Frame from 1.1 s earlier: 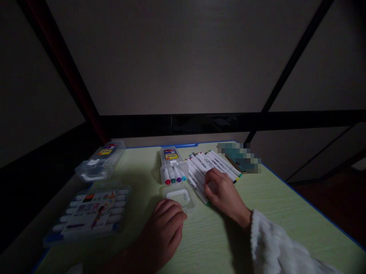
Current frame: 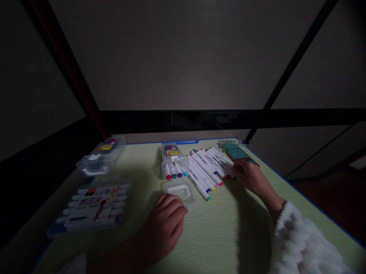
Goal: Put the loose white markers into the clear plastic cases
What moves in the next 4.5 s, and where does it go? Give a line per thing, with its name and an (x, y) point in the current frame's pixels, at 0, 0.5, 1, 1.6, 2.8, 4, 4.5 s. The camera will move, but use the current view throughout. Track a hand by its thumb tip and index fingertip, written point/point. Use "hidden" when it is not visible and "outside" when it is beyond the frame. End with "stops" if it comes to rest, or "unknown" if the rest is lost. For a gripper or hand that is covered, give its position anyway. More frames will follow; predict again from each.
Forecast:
right hand: (234, 170)/(234, 173) (241, 171)/(243, 175) (244, 171)/(245, 175) (236, 171)/(237, 175) (216, 171)/(218, 177) (201, 190)/(204, 189) (203, 185)/(205, 187)

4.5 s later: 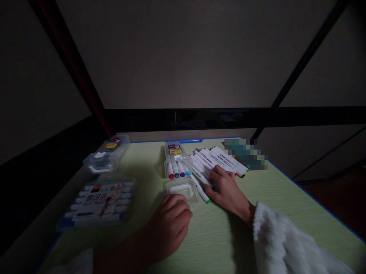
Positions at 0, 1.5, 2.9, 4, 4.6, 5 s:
white marker with dark blue cap: (201, 177) (203, 172) (204, 163) (199, 166) (192, 172) (191, 175)
left hand: (188, 218)/(195, 223) (189, 219)/(194, 225) (186, 217)/(199, 210) (185, 216)/(197, 194) stops
right hand: (206, 184)/(209, 186) (209, 181)/(207, 181) (215, 181)/(214, 183) (215, 187)/(214, 189) (214, 190)/(211, 189) (212, 191)/(210, 191)

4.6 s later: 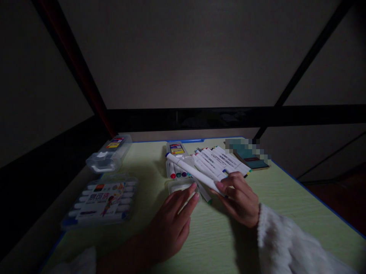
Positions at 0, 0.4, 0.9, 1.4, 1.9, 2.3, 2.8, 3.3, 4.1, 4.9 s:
white marker with dark blue cap: (194, 173) (193, 175) (191, 179) (190, 181) (189, 183) stops
right hand: (216, 190)/(213, 189) (215, 192)/(212, 191) (213, 193)/(211, 193) (213, 195)/(212, 192) (212, 194)/(210, 190) (212, 194)/(211, 190) (213, 196)/(211, 190) (212, 195)/(209, 190) stops

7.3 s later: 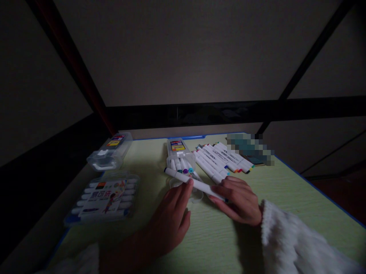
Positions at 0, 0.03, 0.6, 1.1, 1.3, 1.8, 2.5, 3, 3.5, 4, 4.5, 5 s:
white marker with dark blue cap: (195, 184) (195, 184) (195, 184) (197, 185) (197, 184) (198, 182) (199, 180) (200, 181) (198, 178) (196, 176) (195, 174) (194, 173)
left hand: (185, 209)/(193, 182) (185, 209)/(193, 182) (185, 209)/(193, 181) (185, 209)/(194, 182) (185, 209)/(195, 183) (186, 210)/(198, 184) (190, 212)/(202, 201) (193, 218)/(204, 215) stops
right hand: (212, 197)/(208, 194) (212, 197)/(208, 194) (212, 198)/(209, 196) (213, 198)/(210, 198) (212, 199)/(211, 198) (210, 196)/(210, 195) (211, 195)/(207, 194) (208, 195)/(207, 195) (204, 196)/(203, 193) (204, 196)/(201, 189) (204, 195)/(197, 184) (206, 194)/(195, 180)

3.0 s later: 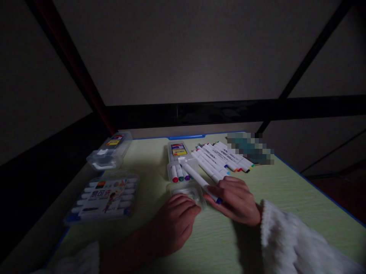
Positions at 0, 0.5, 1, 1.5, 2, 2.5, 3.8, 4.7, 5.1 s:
white marker with dark blue cap: (200, 180) (197, 177) (195, 175) (194, 173) (193, 172) (192, 170) (191, 170) (189, 168) (187, 166)
right hand: (207, 194)/(206, 194) (203, 195)/(202, 192) (203, 195)/(200, 188) (203, 194)/(196, 183) (206, 193)/(195, 179) (205, 191)/(196, 182) (207, 190)/(194, 180) (205, 190)/(192, 177) (202, 191)/(192, 176)

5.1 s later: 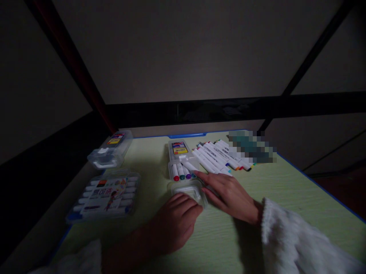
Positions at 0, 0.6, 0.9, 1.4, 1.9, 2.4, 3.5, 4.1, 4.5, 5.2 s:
right hand: (203, 190)/(193, 174) (202, 190)/(192, 172) (201, 191)/(192, 172) (201, 190)/(192, 172) (201, 192)/(191, 173) (200, 191)/(191, 175) (200, 191)/(190, 176) (203, 191)/(205, 196) stops

